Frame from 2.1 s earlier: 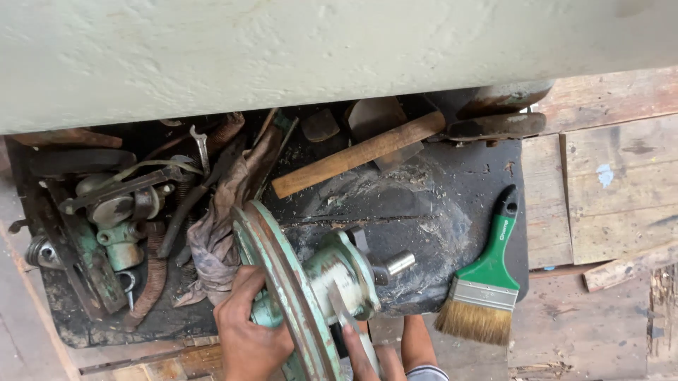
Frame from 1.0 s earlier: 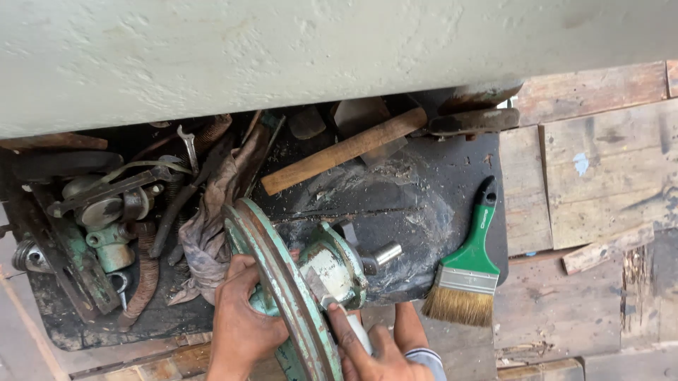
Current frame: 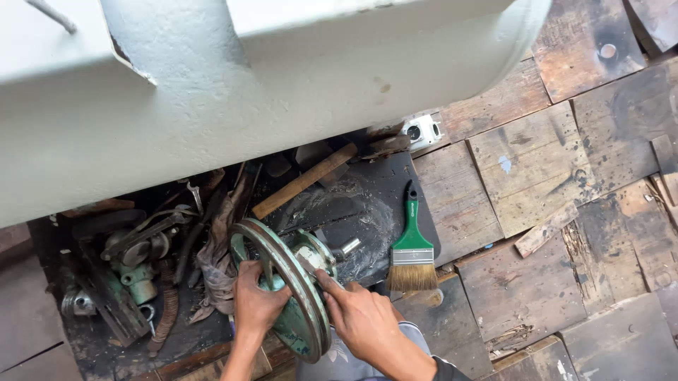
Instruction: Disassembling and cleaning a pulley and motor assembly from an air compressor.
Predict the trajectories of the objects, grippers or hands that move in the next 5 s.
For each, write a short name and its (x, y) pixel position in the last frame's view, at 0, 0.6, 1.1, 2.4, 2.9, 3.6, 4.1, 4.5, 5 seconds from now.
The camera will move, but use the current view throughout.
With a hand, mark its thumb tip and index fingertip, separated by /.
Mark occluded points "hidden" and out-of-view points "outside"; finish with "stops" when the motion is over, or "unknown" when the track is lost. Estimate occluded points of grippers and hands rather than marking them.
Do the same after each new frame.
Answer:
green pulley and hub assembly: (288, 284) (286, 275) stops
metal scraper blade: (321, 275) (321, 270) (322, 270) (322, 266) (320, 257) (319, 274) (326, 260) (323, 274) (332, 261)
left hand: (294, 280)/(277, 267) (295, 271)/(275, 260) (299, 267)/(277, 258) (301, 263)/(274, 256) (297, 265)/(275, 258) (294, 270)/(275, 252) (297, 270)/(274, 255) stops
right hand: (327, 298)/(317, 268) (327, 297)/(317, 266) (327, 294)/(320, 265) (327, 294)/(320, 263) (328, 283)/(319, 255) (329, 293)/(318, 264) (331, 290)/(320, 259) (334, 289)/(326, 264) (336, 294)/(327, 264)

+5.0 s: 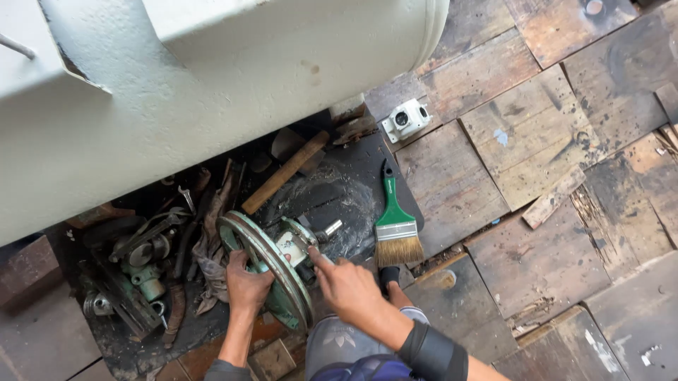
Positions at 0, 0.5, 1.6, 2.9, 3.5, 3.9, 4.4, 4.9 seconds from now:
metal scraper blade: (311, 249) (305, 263) (298, 256) (307, 258) (295, 256) (304, 246) (295, 261) (296, 258)
left hand: (286, 262)/(265, 256) (288, 261)/(267, 255) (284, 263)/(269, 240) (282, 260)/(268, 243) (283, 260)/(265, 250) (283, 258)/(263, 255) (277, 260)/(264, 249) (284, 262)/(267, 245)
right hand: (317, 278)/(308, 252) (312, 283)/(304, 257) (306, 282)/(295, 254) (315, 278)/(306, 253) (304, 272)/(295, 253) (314, 260)/(305, 243) (307, 282)/(296, 257) (306, 278)/(296, 252)

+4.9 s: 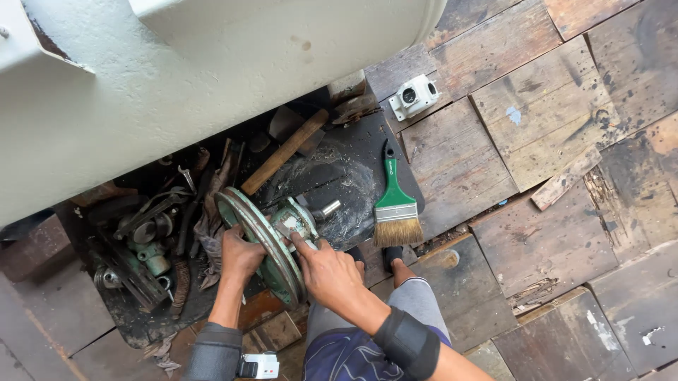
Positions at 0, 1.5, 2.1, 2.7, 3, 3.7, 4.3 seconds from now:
metal scraper blade: (292, 237) (298, 241) (297, 240) (292, 232) (313, 252) (295, 242) (295, 239)
right hand: (301, 256)/(293, 230) (305, 264)/(298, 239) (304, 263)/(298, 239) (299, 251)/(295, 234) (318, 271)/(313, 248) (301, 261)/(296, 236) (301, 262)/(296, 238)

